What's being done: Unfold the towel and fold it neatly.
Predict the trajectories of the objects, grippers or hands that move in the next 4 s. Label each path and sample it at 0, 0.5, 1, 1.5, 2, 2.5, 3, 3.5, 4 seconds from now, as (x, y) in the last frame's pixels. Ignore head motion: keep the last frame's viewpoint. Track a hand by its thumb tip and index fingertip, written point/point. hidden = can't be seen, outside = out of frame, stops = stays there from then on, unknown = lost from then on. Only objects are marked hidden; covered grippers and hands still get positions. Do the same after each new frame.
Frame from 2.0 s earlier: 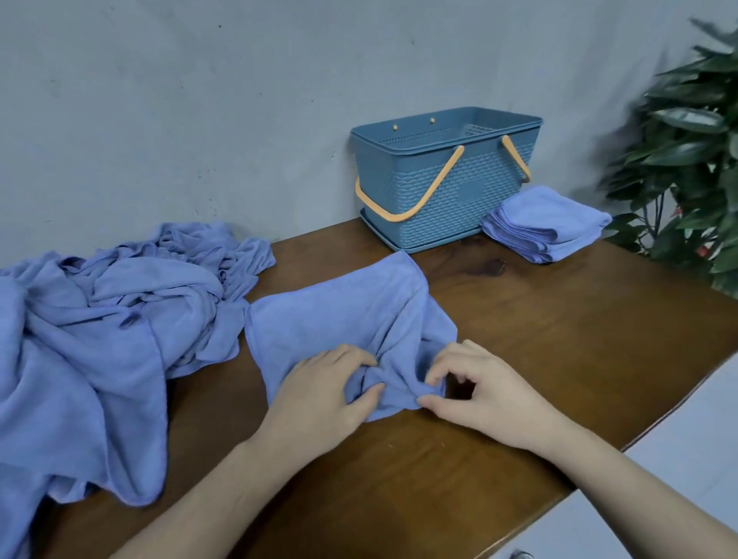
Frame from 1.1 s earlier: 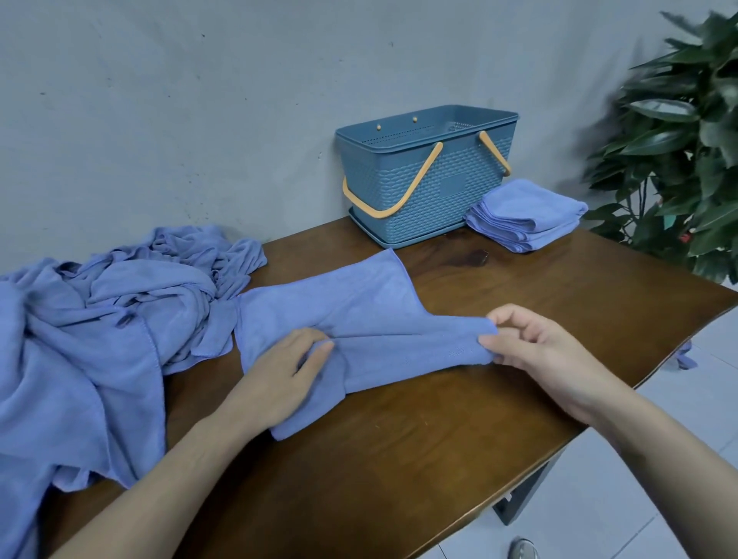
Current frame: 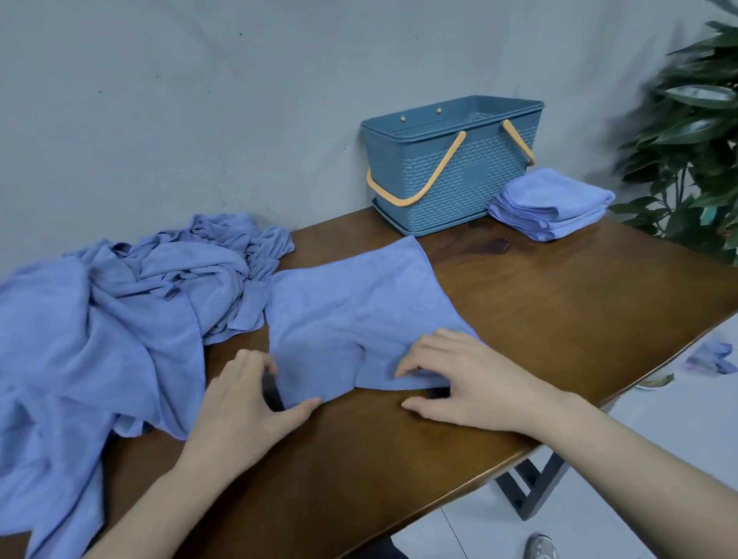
small blue towel: (363, 319) (354, 325) (366, 337) (375, 352) (373, 358) (368, 364) (369, 362) (366, 364) (367, 336)
left hand: (317, 405)/(279, 387) (268, 391)/(258, 397) (289, 411)/(293, 390) (280, 424)/(279, 423) (272, 431)/(269, 425) (247, 441)/(270, 445) (244, 453)/(281, 423) (233, 418)/(228, 392) (260, 318)/(262, 292)
right hand: (407, 405)/(400, 381) (437, 387)/(436, 381) (483, 353)/(502, 362) (512, 360)/(527, 355) (510, 376)/(497, 372) (508, 367)/(498, 375) (511, 345)/(491, 355) (508, 319)/(476, 326) (455, 255)/(446, 240)

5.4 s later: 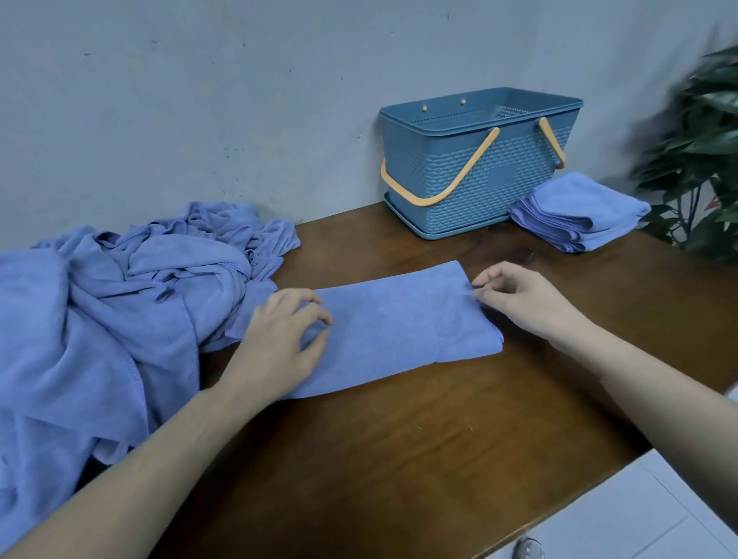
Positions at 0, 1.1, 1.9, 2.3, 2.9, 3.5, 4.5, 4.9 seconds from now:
small blue towel: (383, 328) (386, 332) (389, 332) (398, 328) (402, 350) (341, 332) (319, 347) (319, 347)
left hand: (323, 335)/(327, 330) (357, 386)/(367, 359) (357, 380)/(361, 362) (372, 351)/(368, 364) (412, 265)/(401, 277) (307, 308)/(284, 265) (303, 331)/(275, 287) (306, 339)/(307, 300)
right hand: (475, 294)/(475, 291) (485, 347)/(503, 349) (496, 340)/(476, 333) (494, 322)/(489, 326) (420, 335)/(411, 290) (386, 362)/(375, 339) (374, 317)/(381, 307) (340, 307)/(360, 271)

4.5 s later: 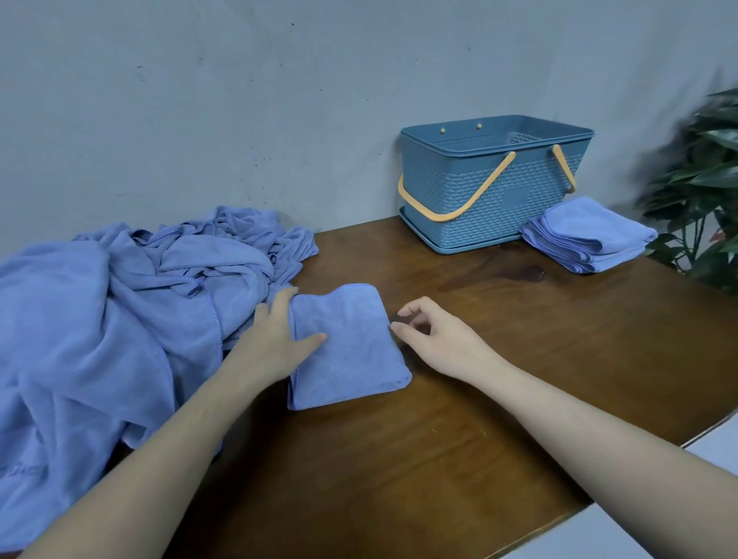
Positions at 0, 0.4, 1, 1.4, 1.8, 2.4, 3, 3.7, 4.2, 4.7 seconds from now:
small blue towel: (344, 346) (347, 346) (359, 340) (401, 334) (482, 292) (610, 212) (598, 217) (584, 212) stops
long blue towel: (225, 271) (225, 271) (225, 271) (225, 271) (225, 271) (225, 271) (225, 271) (225, 271) (226, 274) (254, 280)
left hand: (322, 334)/(296, 290) (325, 341)/(328, 303) (343, 331)/(351, 285) (385, 315)/(413, 274) (439, 291)/(427, 262) (557, 209)/(559, 207) (555, 212)/(545, 220) (380, 286)/(372, 275) (253, 294)/(236, 271) (315, 308)/(320, 306)
right hand: (391, 322)/(397, 314) (359, 312)/(378, 279) (387, 314)/(378, 278) (417, 306)/(394, 265) (487, 253)/(490, 227) (610, 191)/(607, 184) (601, 202)/(604, 189) (412, 274)/(398, 257) (306, 298)/(291, 282) (314, 285)/(305, 265)

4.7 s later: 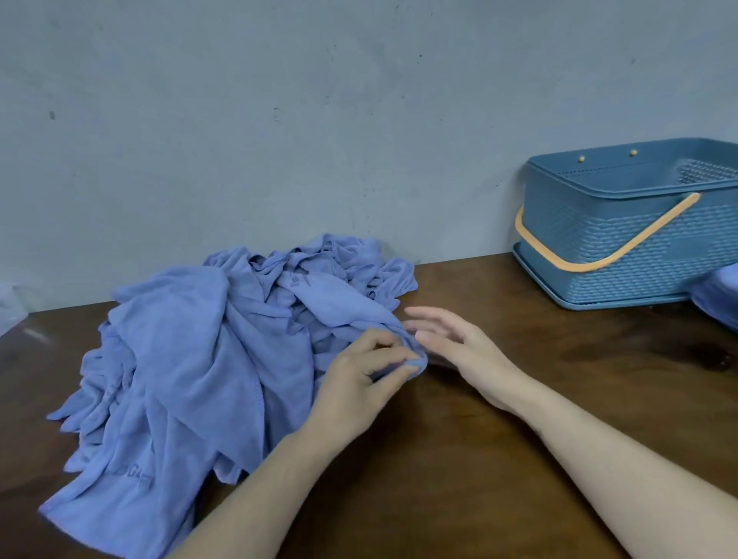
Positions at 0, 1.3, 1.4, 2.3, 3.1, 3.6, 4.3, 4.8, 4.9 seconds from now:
long blue towel: (352, 317) (453, 414) (452, 417) (463, 423) (455, 406) (429, 338) (436, 327) (443, 360) (454, 359)
left hand: (413, 366)/(419, 363) (447, 387)/(438, 401) (454, 361)/(448, 381) (486, 319)/(486, 324) (446, 346)/(444, 336) (414, 258)/(400, 244) (430, 411)/(399, 385) (451, 301)/(461, 320) (465, 311)/(467, 324)
right hand: (414, 339)/(406, 313) (524, 368)/(520, 338) (507, 394)/(503, 337) (534, 346)/(546, 314) (539, 334)/(525, 326) (506, 277)/(512, 260) (489, 373)/(478, 356) (477, 392)/(486, 343) (479, 381)/(484, 348)

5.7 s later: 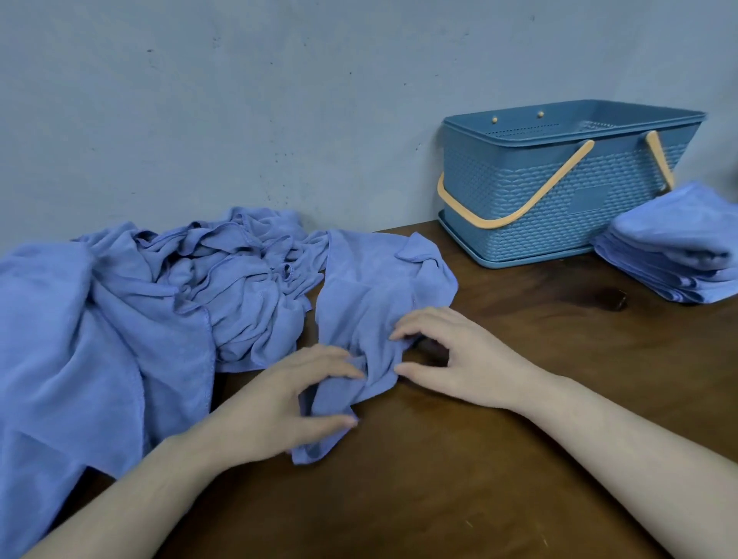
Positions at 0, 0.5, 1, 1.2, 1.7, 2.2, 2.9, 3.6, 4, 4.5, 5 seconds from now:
long blue towel: (369, 317) (369, 313) (378, 328) (379, 321) (369, 332) (382, 352) (411, 392) (402, 370) (437, 453) (436, 427) (438, 429)
left hand: (360, 418)/(368, 375) (359, 327)/(375, 330) (350, 326)/(352, 305) (399, 406)/(391, 331) (368, 335)/(353, 378) (376, 404)/(363, 406) (371, 370)/(351, 374) (355, 330)/(354, 332) (359, 355)/(364, 370) (370, 336)/(370, 331) (361, 345)/(354, 320)
right hand: (396, 367)/(389, 338) (392, 352)/(386, 345) (416, 330)/(427, 333) (418, 322)/(423, 327) (375, 388)/(380, 343) (448, 330)/(434, 321) (460, 342)/(460, 296) (435, 339)/(446, 322) (484, 381)/(476, 377) (469, 315)/(463, 310) (491, 306)/(502, 317)

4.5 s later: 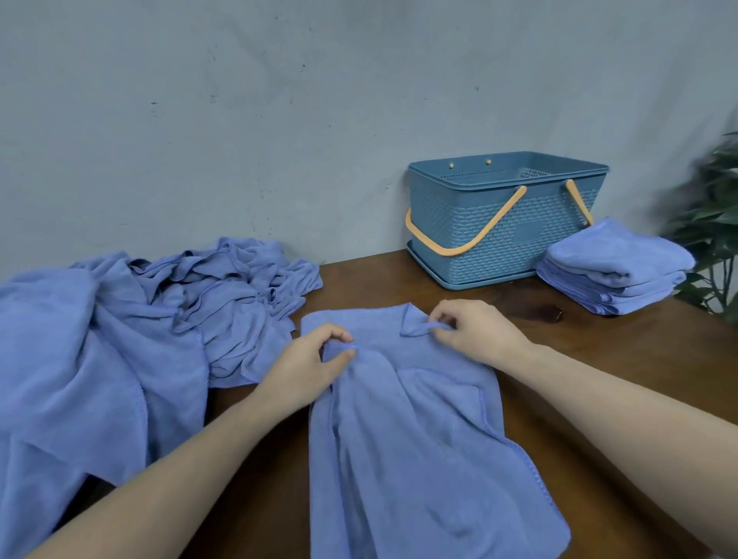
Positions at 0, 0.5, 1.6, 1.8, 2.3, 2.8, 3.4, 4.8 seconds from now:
long blue towel: (409, 429) (411, 429) (413, 433) (411, 423) (395, 396) (395, 406) (404, 402) (410, 397)
left hand: (350, 349)/(350, 345) (342, 357)/(336, 335) (333, 337)/(319, 323) (316, 324)/(302, 308) (298, 286)/(295, 296) (311, 310)/(308, 308) (299, 307)/(298, 313) (445, 446)/(449, 416)
right hand: (435, 330)/(430, 325) (453, 321)/(462, 330) (488, 339)/(475, 321) (488, 327)/(472, 305) (454, 279)/(452, 276) (451, 299)/(450, 283) (480, 286)/(472, 267) (509, 434)/(512, 443)

